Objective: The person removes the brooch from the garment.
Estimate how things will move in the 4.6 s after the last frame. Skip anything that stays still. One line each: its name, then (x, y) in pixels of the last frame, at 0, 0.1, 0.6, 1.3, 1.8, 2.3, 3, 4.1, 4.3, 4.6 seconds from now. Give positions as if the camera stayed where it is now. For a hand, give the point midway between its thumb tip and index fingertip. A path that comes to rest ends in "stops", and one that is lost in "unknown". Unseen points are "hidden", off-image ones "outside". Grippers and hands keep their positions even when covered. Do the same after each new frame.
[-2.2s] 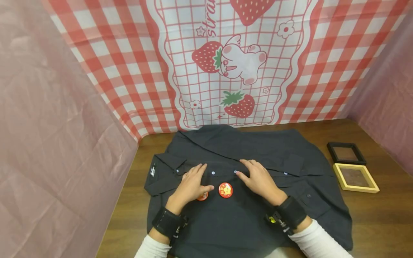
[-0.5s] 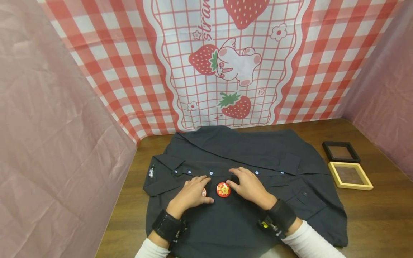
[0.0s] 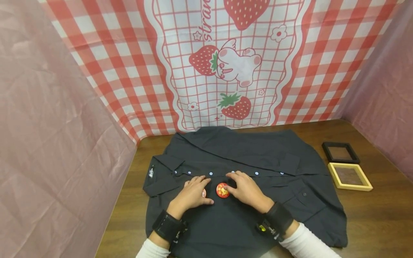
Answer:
right hand: (229, 181) (229, 182) (228, 184) (224, 188) (225, 190) (226, 192) (224, 194) (227, 195) stops

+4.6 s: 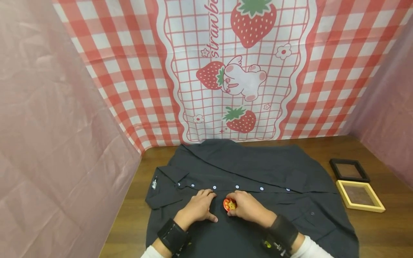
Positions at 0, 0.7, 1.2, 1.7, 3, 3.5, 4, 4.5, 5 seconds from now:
round red brooch with yellow star: (230, 205) (232, 205) (232, 203) (229, 198) (226, 194) stops
left hand: (220, 207) (222, 206) (222, 204) (224, 197) (226, 190) (227, 191) (226, 190) (227, 191) (229, 192)
right hand: (231, 206) (235, 206) (234, 204) (232, 199) (229, 196) stops

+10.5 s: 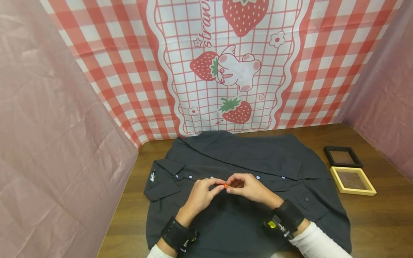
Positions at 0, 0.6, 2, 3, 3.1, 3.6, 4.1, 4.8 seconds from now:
round red brooch with yellow star: (226, 186) (228, 187) (236, 180) (248, 175) (249, 175) (252, 175) (259, 173) (267, 174)
left hand: (229, 184) (229, 184) (226, 183) (220, 183) (219, 183) (216, 186) (219, 190) (219, 193)
right hand: (230, 188) (230, 188) (237, 182) (249, 177) (249, 177) (253, 177) (260, 175) (268, 176)

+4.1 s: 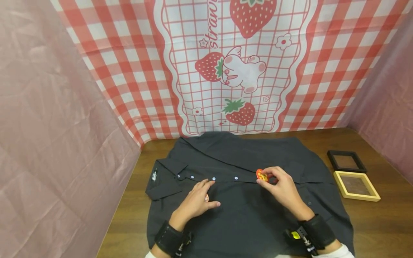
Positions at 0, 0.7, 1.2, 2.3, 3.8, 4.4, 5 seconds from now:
round red brooch with yellow star: (262, 176) (270, 177) (273, 175) (292, 174) (319, 174) (329, 177) (339, 179)
right hand: (263, 177) (271, 178) (275, 177) (293, 175) (319, 173) (328, 176) (337, 179)

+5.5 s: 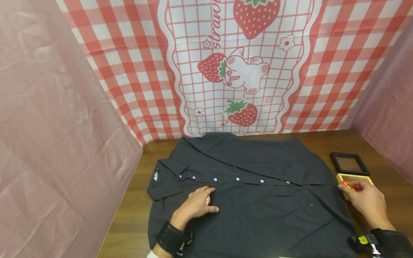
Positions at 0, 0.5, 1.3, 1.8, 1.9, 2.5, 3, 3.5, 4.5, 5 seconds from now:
round red brooch with yellow star: (347, 185) (353, 186) (353, 187) (353, 187) (352, 188) hidden hidden hidden (356, 190) (356, 190)
left hand: (221, 198) (221, 198) (220, 198) (220, 198) (221, 198) (220, 197) (220, 196) (221, 195) (218, 188) (217, 186)
right hand: (347, 182) (354, 184) (356, 188) (357, 187) (358, 186) (351, 178) (342, 171) (335, 167) (315, 165) (299, 167)

